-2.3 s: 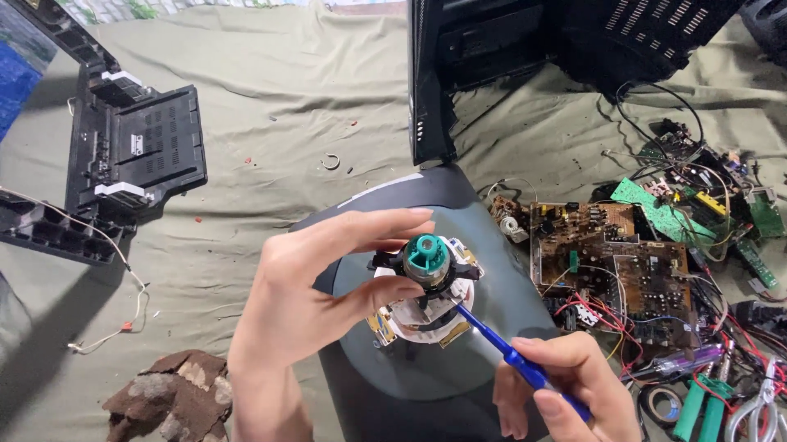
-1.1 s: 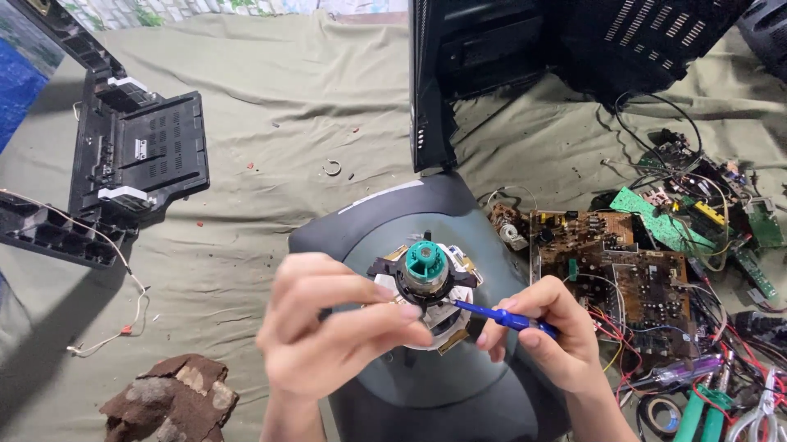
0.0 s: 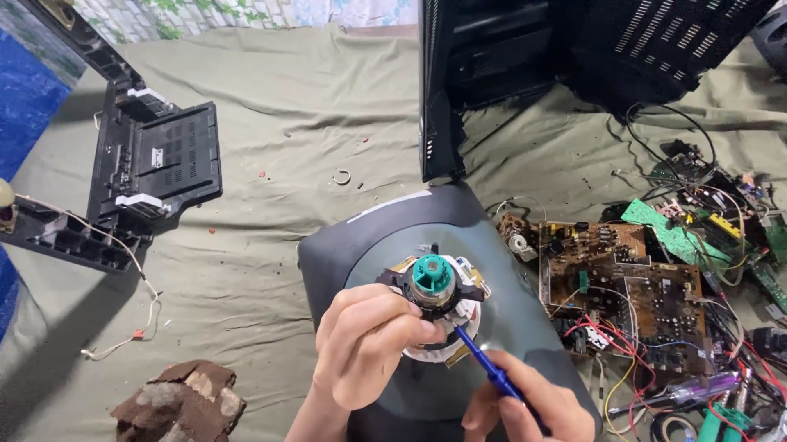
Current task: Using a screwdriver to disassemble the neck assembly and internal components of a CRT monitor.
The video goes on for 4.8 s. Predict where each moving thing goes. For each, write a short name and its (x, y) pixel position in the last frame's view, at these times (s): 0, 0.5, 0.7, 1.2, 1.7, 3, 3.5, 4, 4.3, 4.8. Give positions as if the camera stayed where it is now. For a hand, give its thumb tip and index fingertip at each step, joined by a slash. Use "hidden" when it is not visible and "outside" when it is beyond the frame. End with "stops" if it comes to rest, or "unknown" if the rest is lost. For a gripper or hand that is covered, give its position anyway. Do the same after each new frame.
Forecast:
blue tester screwdriver: (497, 374) (501, 340) (500, 337) (490, 326) (493, 370) (493, 321) (491, 320) (517, 359) (510, 352) (506, 373)
right hand: (503, 400)/(486, 357) (507, 356)/(480, 326) (505, 356)/(478, 325) (489, 342)/(475, 329) (503, 393)/(483, 391) (495, 320)/(488, 312) (491, 330)/(485, 315) (524, 381)/(509, 342) (513, 375)/(500, 340) (507, 392)/(501, 360)

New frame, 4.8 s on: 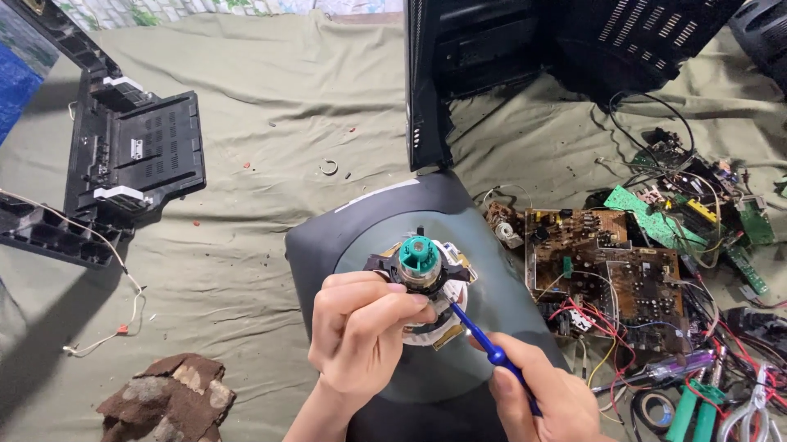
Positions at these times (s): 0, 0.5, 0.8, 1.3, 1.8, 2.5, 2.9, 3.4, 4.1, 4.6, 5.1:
blue tester screwdriver: (496, 354) (479, 345) (463, 320) (469, 290) (480, 271) (504, 268) (472, 290) (468, 312) (468, 293) (482, 273) (664, 399)
left hand: (422, 292)/(416, 299) (416, 286)/(411, 296) (416, 287)/(411, 295) (420, 289)/(405, 297) (417, 289)/(403, 296) (441, 308)/(375, 239) (427, 303)/(401, 238) (434, 302)/(400, 246) (428, 307)/(398, 246) (419, 318)/(396, 247) (422, 320)/(406, 248)
right hand: (496, 372)/(491, 341) (490, 369)/(462, 360) (458, 331)/(456, 312) (460, 292)/(463, 280) (477, 282)/(468, 268) (500, 276)/(500, 258) (470, 297)/(467, 292) (462, 321)/(457, 316) (461, 298)/(459, 281) (474, 277)/(473, 262) (670, 404)/(668, 368)

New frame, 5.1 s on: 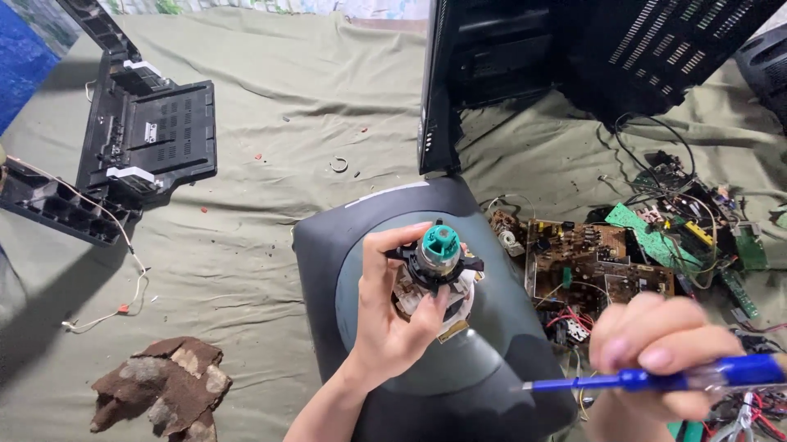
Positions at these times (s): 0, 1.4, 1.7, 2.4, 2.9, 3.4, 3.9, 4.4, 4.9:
blue tester screwdriver: (658, 379) (492, 155) (485, 163) (604, 286) (603, 230) (601, 240) (555, 238) (531, 170) (521, 169)
right hand: (663, 383)/(663, 352) (499, 152)/(475, 154) (494, 149)/(475, 160) (544, 301)/(544, 272) (590, 257)/(571, 220) (571, 260)/(565, 231) (510, 257)/(519, 227) (516, 181)/(504, 175) (520, 166)/(499, 168)

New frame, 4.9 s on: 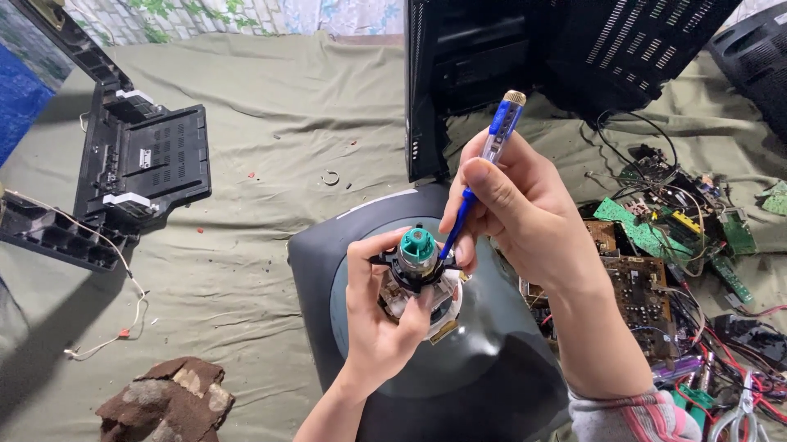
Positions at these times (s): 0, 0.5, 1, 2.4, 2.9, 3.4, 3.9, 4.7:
blue tester screwdriver: (482, 169) (538, 219) (520, 232) (548, 355) (488, 168) (469, 170) (525, 184) (505, 247)
left hand: (426, 297)/(404, 240) (425, 298)/(407, 239) (424, 297)/(406, 239) (425, 299)/(406, 239) (427, 297)/(409, 241) (427, 296)/(406, 243) (427, 309)/(403, 228) (395, 292)/(384, 270)
right hand: (480, 166)/(464, 169) (525, 243)/(506, 215) (482, 254)/(475, 228) (507, 378)/(508, 322) (485, 168)/(466, 173) (468, 162)/(455, 172) (531, 184)/(516, 171) (460, 249)/(458, 241)

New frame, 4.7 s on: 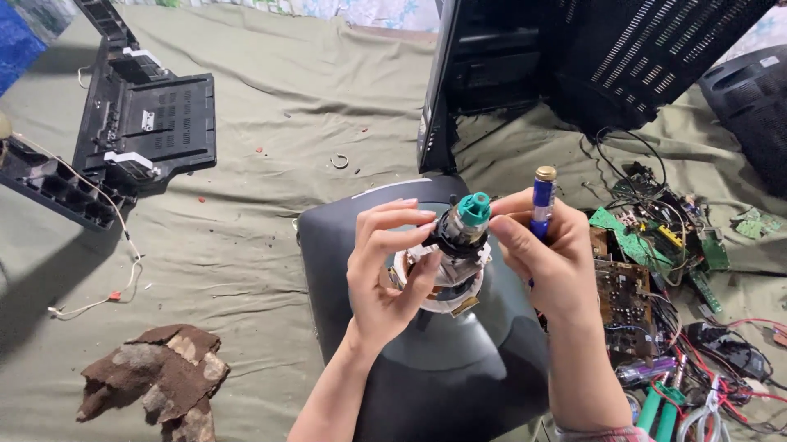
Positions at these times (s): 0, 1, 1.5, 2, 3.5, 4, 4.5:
blue tester screwdriver: (540, 221) (547, 229) (557, 262) (569, 241) (532, 187) (564, 214) (634, 224)
left hand: (441, 251)/(434, 229) (435, 250)/(439, 226) (428, 223)/(425, 197) (461, 258)/(428, 218) (438, 244)/(424, 227) (430, 217)/(391, 189) (453, 254)/(423, 235)
right hand: (496, 221)/(494, 214) (509, 218)/(487, 212) (495, 236)/(492, 228) (520, 234)/(496, 218) (484, 195)/(473, 190) (489, 226)/(494, 221) (665, 202)/(564, 210)

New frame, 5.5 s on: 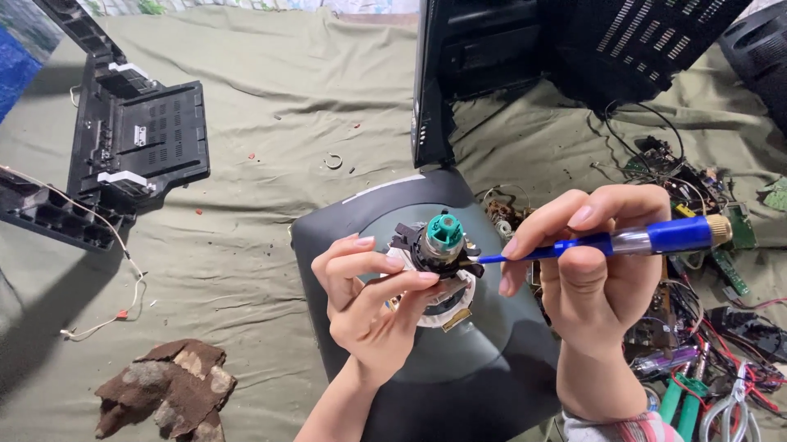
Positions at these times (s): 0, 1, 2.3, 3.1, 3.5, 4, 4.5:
blue tester screwdriver: (609, 243) (543, 161) (506, 149) (500, 138) (510, 138) (536, 149) (746, 121)
left hand: (441, 282)/(429, 280) (451, 281)/(431, 275) (428, 265)/(430, 267) (430, 255)/(425, 267) (425, 254)/(423, 266) (429, 267)/(428, 270) (436, 286)/(433, 284)
right hand: (588, 259)/(591, 218) (513, 142)/(508, 172) (480, 125)/(469, 149) (469, 124)/(472, 161) (476, 130)/(480, 160) (504, 138)/(502, 145) (778, 84)/(671, 128)

